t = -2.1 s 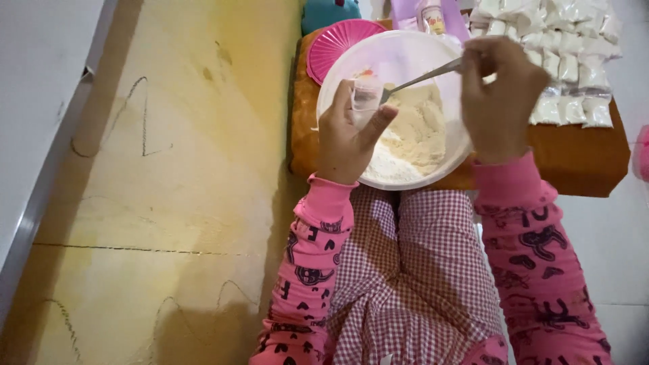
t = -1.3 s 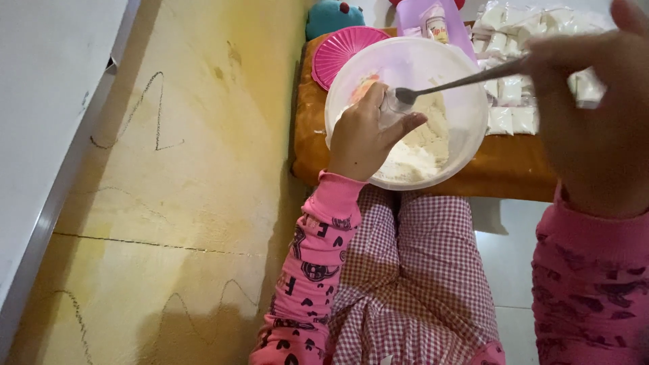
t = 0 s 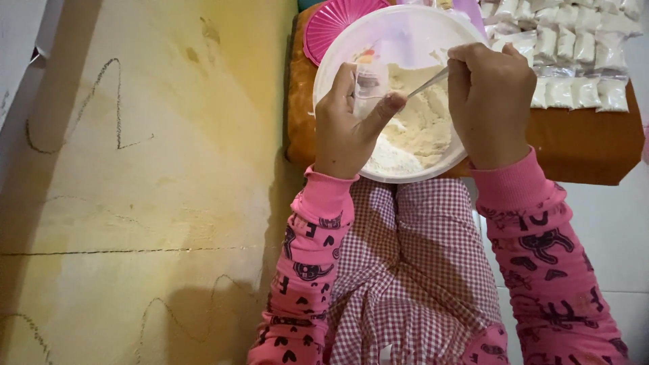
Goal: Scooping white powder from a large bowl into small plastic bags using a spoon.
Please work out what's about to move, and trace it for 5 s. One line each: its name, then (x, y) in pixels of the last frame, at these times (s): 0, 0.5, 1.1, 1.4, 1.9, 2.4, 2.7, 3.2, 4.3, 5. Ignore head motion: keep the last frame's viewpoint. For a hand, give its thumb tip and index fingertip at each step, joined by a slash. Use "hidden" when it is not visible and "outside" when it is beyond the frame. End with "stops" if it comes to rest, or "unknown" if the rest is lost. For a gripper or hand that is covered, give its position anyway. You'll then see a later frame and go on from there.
long metal spoon: (432, 80) (431, 84) (480, 51) (524, 22) (471, 77) (493, 43) (423, 73) (429, 83) (520, 38) (463, 87)
small clear plastic bag: (369, 89) (373, 88) (377, 87) (388, 93) (390, 92) (372, 81) (372, 85) (377, 87) (388, 91) (389, 93)
left hand: (403, 99)/(377, 82) (405, 100)/(375, 89) (411, 97)/(379, 80) (425, 104)/(382, 91) (429, 104)/(386, 94) (406, 91)/(383, 63) (404, 91)/(382, 59) (413, 102)/(380, 87) (426, 105)/(383, 91) (430, 108)/(384, 97)
right hand: (456, 54)/(453, 58) (452, 59)/(450, 62) (545, 24)/(544, 14) outside/(620, 6) (524, 55)/(541, 76) (577, 22)/(574, 20) (447, 54)/(447, 53) (449, 61)/(448, 65) (626, 8)/outside (508, 65)/(528, 89)

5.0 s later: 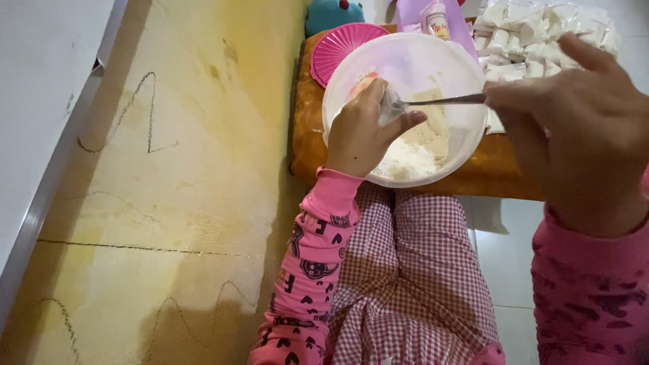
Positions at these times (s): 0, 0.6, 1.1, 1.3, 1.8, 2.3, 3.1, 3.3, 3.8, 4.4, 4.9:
long metal spoon: (456, 99) (472, 74) (430, 96) (431, 99) (430, 100) (443, 92) (508, 71) (517, 66) (457, 109) (464, 85) (431, 100)
small clear plastic bag: (390, 105) (375, 97) (380, 100) (381, 101) (381, 101) (380, 99) (392, 111) (394, 111) (392, 110) (378, 104) (379, 103)
left hand: (427, 119)/(386, 110) (402, 97)/(385, 80) (418, 112)/(379, 91) (419, 114)/(381, 91) (417, 111)/(381, 92) (415, 108)/(383, 93) (426, 123)/(383, 112) (426, 126)/(387, 110) (428, 125)/(388, 107) (407, 108)/(384, 82) (413, 112)/(381, 97)
right hand: (495, 81)/(512, 101) (523, 58)/(523, 49) (446, 78)/(445, 80) (449, 80)/(448, 85) (448, 82)/(446, 85) (477, 71)/(477, 66) (591, 46)/(590, 49) (619, 55)/(607, 45) (499, 85)/(510, 104) (516, 68)/(515, 63) (451, 81)/(451, 83)

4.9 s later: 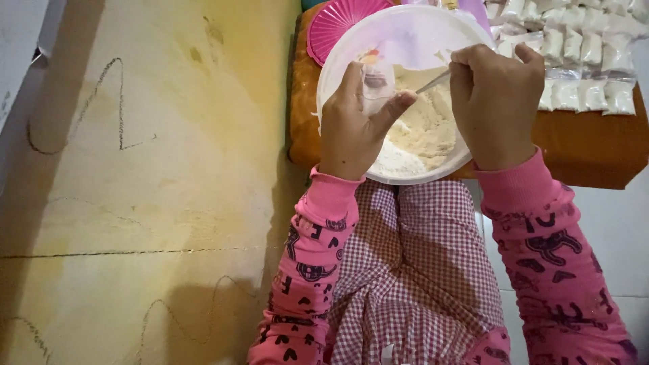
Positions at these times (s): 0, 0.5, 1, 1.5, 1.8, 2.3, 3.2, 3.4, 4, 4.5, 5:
long metal spoon: (436, 81) (437, 86) (439, 84) (469, 66) (520, 39) (489, 70) (431, 61) (429, 68) (426, 82) (423, 88) (435, 66)
small clear plastic bag: (377, 87) (380, 89) (380, 89) (379, 84) (392, 93) (395, 93) (387, 74) (383, 65) (383, 53) (380, 47) (377, 50)
left hand: (416, 98)/(380, 80) (419, 103)/(384, 62) (418, 103)/(384, 77) (417, 98)/(380, 71) (426, 107)/(382, 97) (432, 109)/(386, 101) (426, 78)/(389, 74) (424, 67)/(382, 72) (426, 45)/(390, 48) (421, 38)/(369, 23) (416, 48)/(388, 31)
right hand: (458, 59)/(459, 61) (459, 63)/(456, 67) (460, 65)/(459, 61) (522, 38)/(524, 38) (634, 12)/(621, 13) (576, 34)/(592, 41) (456, 39)/(454, 41) (451, 42)/(450, 45) (453, 52)/(450, 54) (451, 66)/(446, 66) (465, 47)/(459, 41)

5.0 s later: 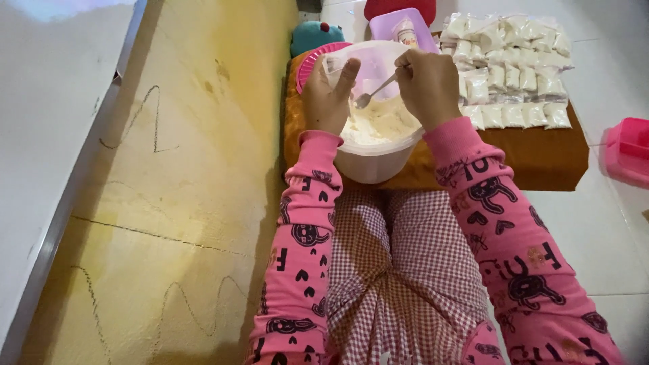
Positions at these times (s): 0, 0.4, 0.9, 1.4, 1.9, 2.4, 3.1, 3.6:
long metal spoon: (385, 84) (384, 87) (386, 90) (383, 103) (383, 102) (389, 94) (454, 61) (398, 87)
small clear plastic bag: (334, 71) (332, 85) (334, 104) (335, 111) (334, 109) (337, 108) (355, 101) (351, 99)
left hand: (356, 65)/(343, 59) (355, 80)/(344, 75) (362, 105)/(345, 99) (362, 115)/(344, 107) (361, 113)/(344, 105) (362, 114)/(344, 108) (380, 111)/(350, 94) (379, 108)/(350, 93)
right hand: (405, 69)/(399, 64) (395, 76)/(394, 74) (397, 86)/(396, 84) (396, 93)/(395, 93) (398, 90)/(396, 89) (410, 84)/(408, 77) (529, 42)/(524, 24) (432, 74)/(436, 85)

